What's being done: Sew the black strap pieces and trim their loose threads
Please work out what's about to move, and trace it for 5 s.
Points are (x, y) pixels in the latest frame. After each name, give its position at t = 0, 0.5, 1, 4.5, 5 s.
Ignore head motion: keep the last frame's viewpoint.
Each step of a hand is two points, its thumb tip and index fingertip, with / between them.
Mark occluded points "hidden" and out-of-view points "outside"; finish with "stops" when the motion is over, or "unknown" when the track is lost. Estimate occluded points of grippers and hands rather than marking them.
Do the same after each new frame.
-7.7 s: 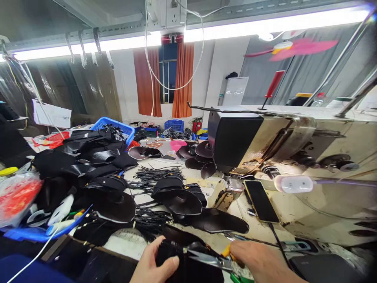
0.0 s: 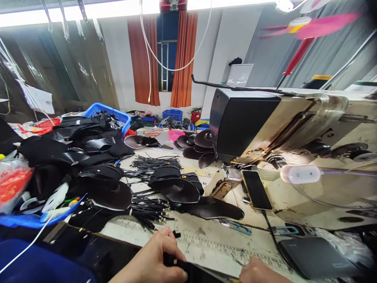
scissors with green and yellow handles: hidden (231, 269) (227, 267) hidden (243, 242)
black shoe upper with straps: (191, 273) (188, 271) (185, 271) (153, 174) (153, 174)
black shoe upper with straps: hidden hidden hidden (211, 250) (204, 248)
left hand: (183, 280)/(187, 270) outside/(184, 261) outside/(183, 264) (188, 246)/(185, 238) (190, 256)/(175, 233)

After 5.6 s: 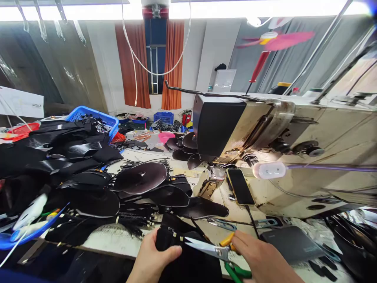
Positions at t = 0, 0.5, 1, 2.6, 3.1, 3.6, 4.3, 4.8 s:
scissors with green and yellow handles: (220, 252) (219, 249) (220, 253) hidden (221, 259) (226, 220) (211, 238) (223, 236)
black shoe upper with straps: (184, 251) (185, 247) (185, 246) (187, 245) (186, 246) (185, 247) (181, 262) (180, 260)
left hand: (183, 246)/(177, 238) (181, 244)/(177, 237) (184, 247)/(178, 236) (184, 243)/(183, 241) (190, 250)/(184, 245) (178, 266)/(171, 251) (176, 268)/(172, 269) (177, 261)/(179, 261)
right hand: (241, 265)/(233, 258) (247, 260)/(234, 255) (232, 261)/(236, 264) unknown

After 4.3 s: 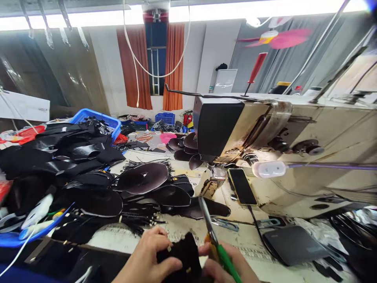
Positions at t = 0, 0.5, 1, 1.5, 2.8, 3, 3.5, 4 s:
scissors with green and yellow handles: (213, 237) (226, 236) (224, 242) (225, 245) (234, 277) (236, 277) (234, 276) (232, 272)
black shoe upper with straps: (184, 260) (183, 258) (182, 263) (183, 265) (199, 281) (199, 282) outside outside
left hand: (178, 267)/(175, 268) (179, 259)/(181, 259) (179, 267)/(186, 270) (184, 257)/(168, 260) outside/(188, 281) outside/(190, 281) outside outside
right hand: (204, 269)/(209, 260) (247, 244)/(236, 236) (240, 265)/(239, 244) (238, 275)/(242, 251) outside outside outside (265, 278)/(246, 270)

